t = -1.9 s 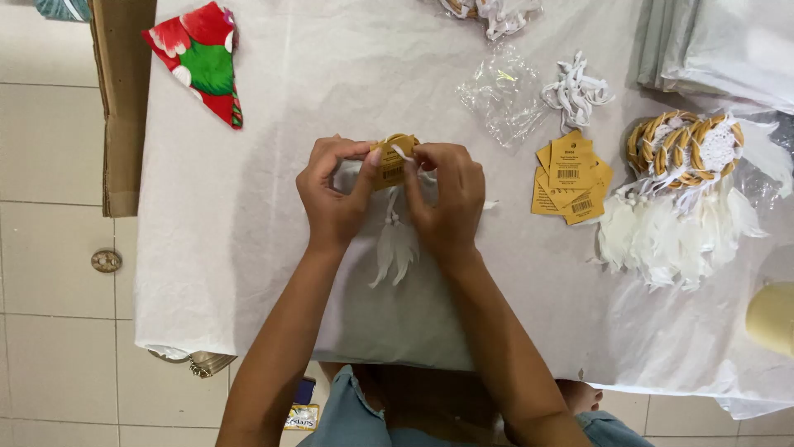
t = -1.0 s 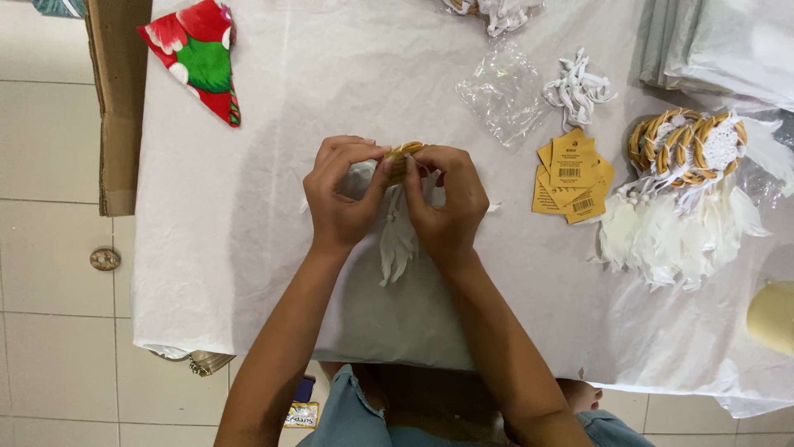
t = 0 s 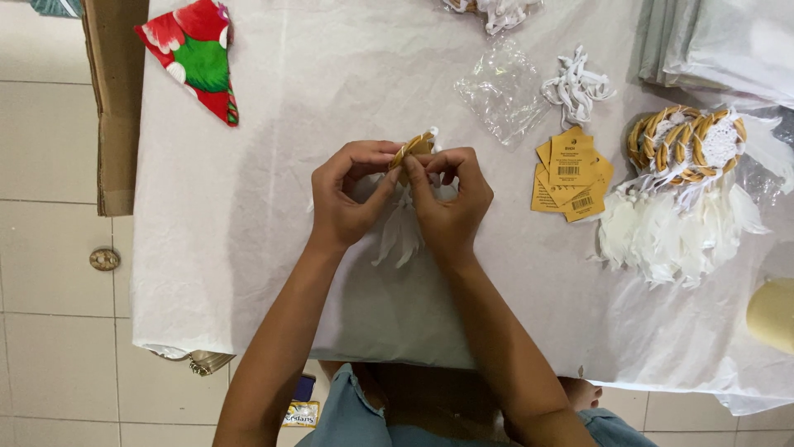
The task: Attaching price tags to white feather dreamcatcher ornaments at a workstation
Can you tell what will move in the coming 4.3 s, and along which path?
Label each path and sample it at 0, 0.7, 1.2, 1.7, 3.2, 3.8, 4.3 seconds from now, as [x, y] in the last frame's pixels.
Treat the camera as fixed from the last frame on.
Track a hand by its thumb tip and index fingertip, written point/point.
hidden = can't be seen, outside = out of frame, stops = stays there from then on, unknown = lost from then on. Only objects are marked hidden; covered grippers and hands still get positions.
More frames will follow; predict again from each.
white feather dreamcatcher: [406, 184] [406, 184] [408, 180] [407, 165] [395, 154] [393, 157] [399, 163]
yellow price tag: [416, 155] [408, 168] [404, 167] [408, 162] [406, 174] [412, 172] [413, 184]
left hand: [404, 167]/[394, 160] [405, 166]/[393, 156] [394, 159]/[389, 141] [399, 158]/[394, 137] [380, 158]/[394, 155] [402, 178]/[392, 160] [383, 156]/[381, 144]
right hand: [409, 154]/[427, 172] [405, 152]/[410, 152] [407, 156]/[413, 153] [419, 153]/[423, 154] [429, 154]/[429, 144] [403, 179]/[394, 144] [414, 164]/[409, 156]

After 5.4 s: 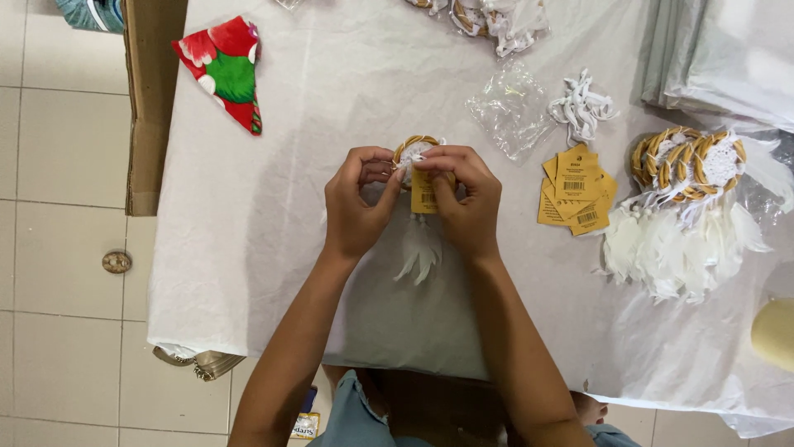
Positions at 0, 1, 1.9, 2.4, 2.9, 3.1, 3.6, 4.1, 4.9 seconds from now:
white feather dreamcatcher: [417, 171] [418, 176] [412, 189] [413, 197] [414, 198] [412, 197] [405, 190] [410, 182] [414, 188]
yellow price tag: [424, 190] [421, 190] [418, 196] [424, 200] [423, 195] [428, 186] [417, 176] [419, 174] [409, 185]
white string loop: [418, 158] hidden hidden hidden hidden [408, 170] [386, 164] stops
left hand: [402, 170]/[388, 157] [410, 174]/[395, 166] [400, 174]/[396, 161] [405, 178]/[400, 169] [402, 176]/[393, 174] [396, 176]/[385, 175] [374, 165]/[367, 166] [371, 155]/[363, 146] [362, 148]/[365, 142]
right hand: [430, 165]/[418, 168] [428, 168]/[415, 161] [428, 172]/[410, 162] [432, 176]/[411, 174] [431, 172]/[409, 171] [430, 170]/[425, 160] [422, 167]/[423, 160] [418, 168]/[417, 170] [413, 178]/[414, 169]

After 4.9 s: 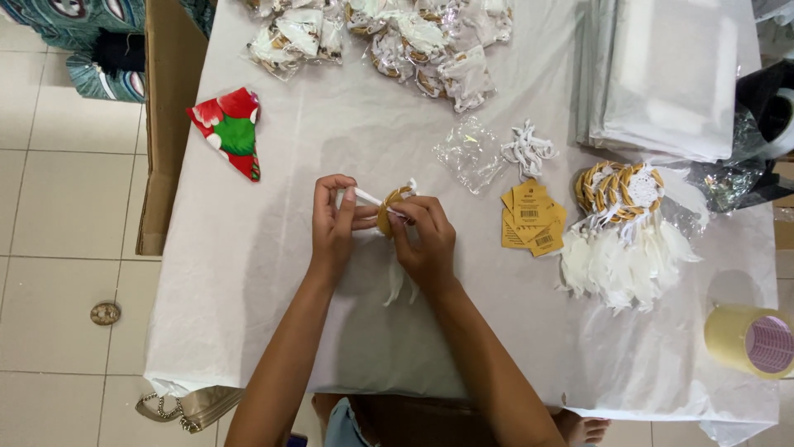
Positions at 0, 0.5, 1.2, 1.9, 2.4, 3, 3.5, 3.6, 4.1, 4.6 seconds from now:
white feather dreamcatcher: [393, 221] [396, 217] [397, 242] [403, 247] [411, 246] [408, 251] [403, 257] [404, 258] [404, 255] [404, 250]
yellow price tag: [388, 219] [394, 215] [393, 225] [402, 228] [411, 225] [411, 231] [403, 242] [406, 240] [407, 234] [406, 228]
white string loop: [368, 197] [378, 197] [388, 196] [392, 193] [402, 202] [401, 205] [400, 210] [397, 212] [397, 213] [399, 206]
left hand: [347, 189]/[349, 185] [363, 190]/[365, 183] [392, 201]/[379, 182] [394, 195]/[393, 188] [402, 205]/[405, 194] [392, 203]/[398, 196] [405, 219]/[402, 205] [405, 219]/[403, 206] [403, 210]/[396, 204] [391, 203]/[391, 204]
right hand: [392, 213]/[392, 204] [393, 215]/[395, 206] [398, 210]/[405, 206] [406, 207]/[408, 203] [405, 201]/[409, 193] [409, 208]/[409, 205] [402, 222]/[402, 217] [400, 222]/[408, 211] [405, 219]/[407, 203] [404, 220]/[410, 192]

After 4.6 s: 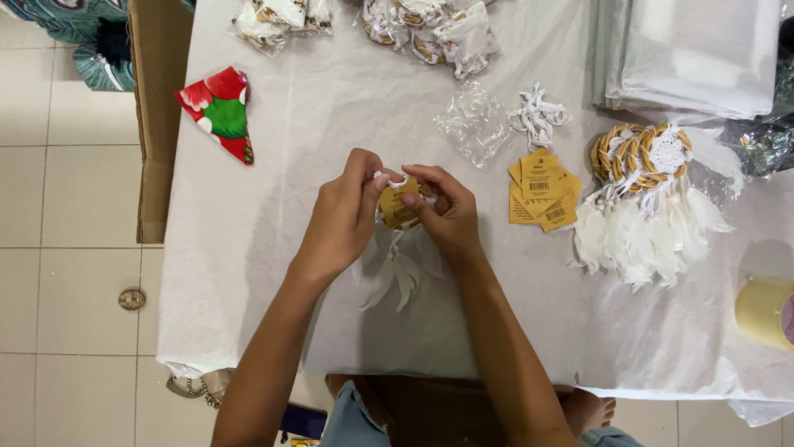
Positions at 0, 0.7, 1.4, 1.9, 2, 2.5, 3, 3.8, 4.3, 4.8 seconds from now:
white feather dreamcatcher: [399, 227] [398, 229] [394, 218] [387, 226] [387, 225] [388, 227] [384, 230] [397, 234] [393, 244] [394, 222]
yellow price tag: [401, 204] [395, 201] [396, 191] [396, 204] [394, 204] [396, 202] [391, 209] [404, 211] [393, 222] [401, 208]
white string loop: [390, 180] [384, 174] [377, 167] [376, 172] [375, 171] [371, 174] [370, 178] [385, 184] [385, 191] [400, 179]
left hand: [381, 177]/[381, 178] [377, 162]/[372, 162] [373, 161]/[365, 159] [369, 155]/[361, 154] [363, 151]/[356, 151] [348, 154]/[353, 154] [359, 160]/[358, 162] [377, 172]/[375, 173] [382, 181]/[380, 181] [388, 184]/[374, 151]
right hand: [399, 195]/[405, 165] [413, 187]/[398, 175] [407, 192]/[419, 190] [399, 203]/[404, 209] [397, 203]/[401, 209] [395, 200]/[404, 208] [394, 200]/[405, 185] [386, 195]/[392, 194] [387, 200]/[390, 195] [403, 184]/[405, 181]

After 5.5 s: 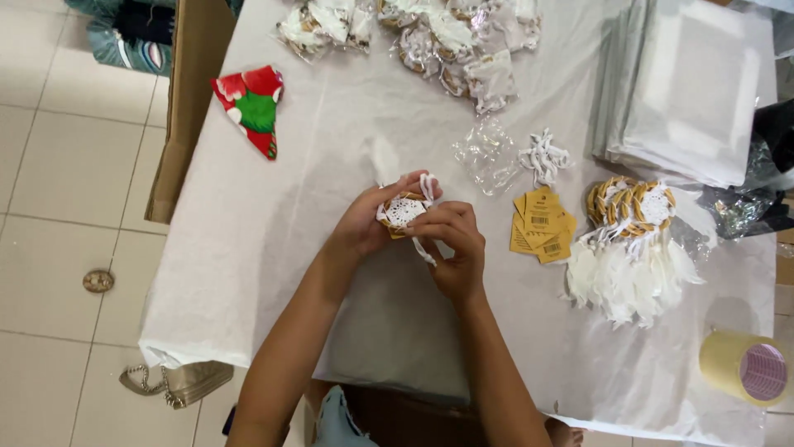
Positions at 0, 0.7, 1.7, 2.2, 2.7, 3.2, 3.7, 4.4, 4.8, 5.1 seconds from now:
white feather dreamcatcher: [403, 211] [418, 220] [418, 223] [415, 206] [422, 208] [423, 214] stops
yellow price tag: [397, 228] [444, 222] [430, 216] [424, 200] [426, 198] [426, 204] [426, 208] stops
white string loop: [423, 251] [466, 205] [433, 173] [448, 177] [444, 172] [437, 177] stops
left hand: [405, 175]/[428, 172] [355, 158]/[332, 122] [436, 229]/[428, 198] [421, 202]/[414, 166] [412, 193]/[415, 168] [414, 196]/[425, 170] [408, 196]/[430, 177] [412, 199]/[436, 191] [413, 202]/[435, 190] [418, 204]/[419, 176]
right hand: [412, 229]/[407, 234] [447, 192]/[452, 190] [427, 178]/[429, 177] [460, 183]/[453, 178] [439, 190]/[453, 173] [442, 190]/[439, 177] [439, 193]/[435, 176] stops

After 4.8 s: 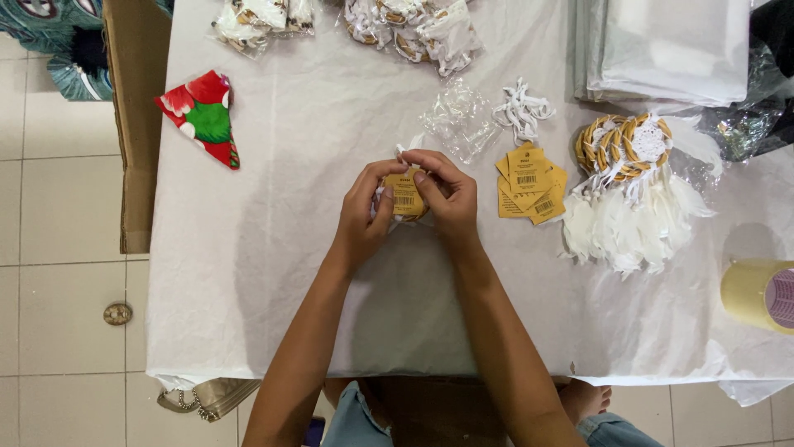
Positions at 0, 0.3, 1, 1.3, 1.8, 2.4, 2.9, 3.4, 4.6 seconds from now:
yellow price tag: [403, 192] [404, 190] [409, 201] [411, 200] [412, 200] [415, 204] [409, 200] stops
white string loop: [401, 156] [402, 156] [409, 168] [410, 165] [415, 160] [421, 168] [411, 166] stops
left hand: [387, 184]/[407, 166] [393, 185]/[388, 155] [411, 193]/[408, 172] [414, 194]/[409, 174] [411, 195]/[408, 169] [414, 200]/[412, 181] [407, 195]/[401, 174] [410, 194]/[407, 169] [410, 200]/[407, 177]
right hand: [412, 174]/[404, 154] [413, 173]/[403, 152] [416, 169]/[412, 163] [412, 170]/[416, 161] [431, 158]/[425, 152] [420, 162]/[439, 156] [425, 171]/[412, 168] [430, 174]/[415, 165] [417, 172]/[416, 163]

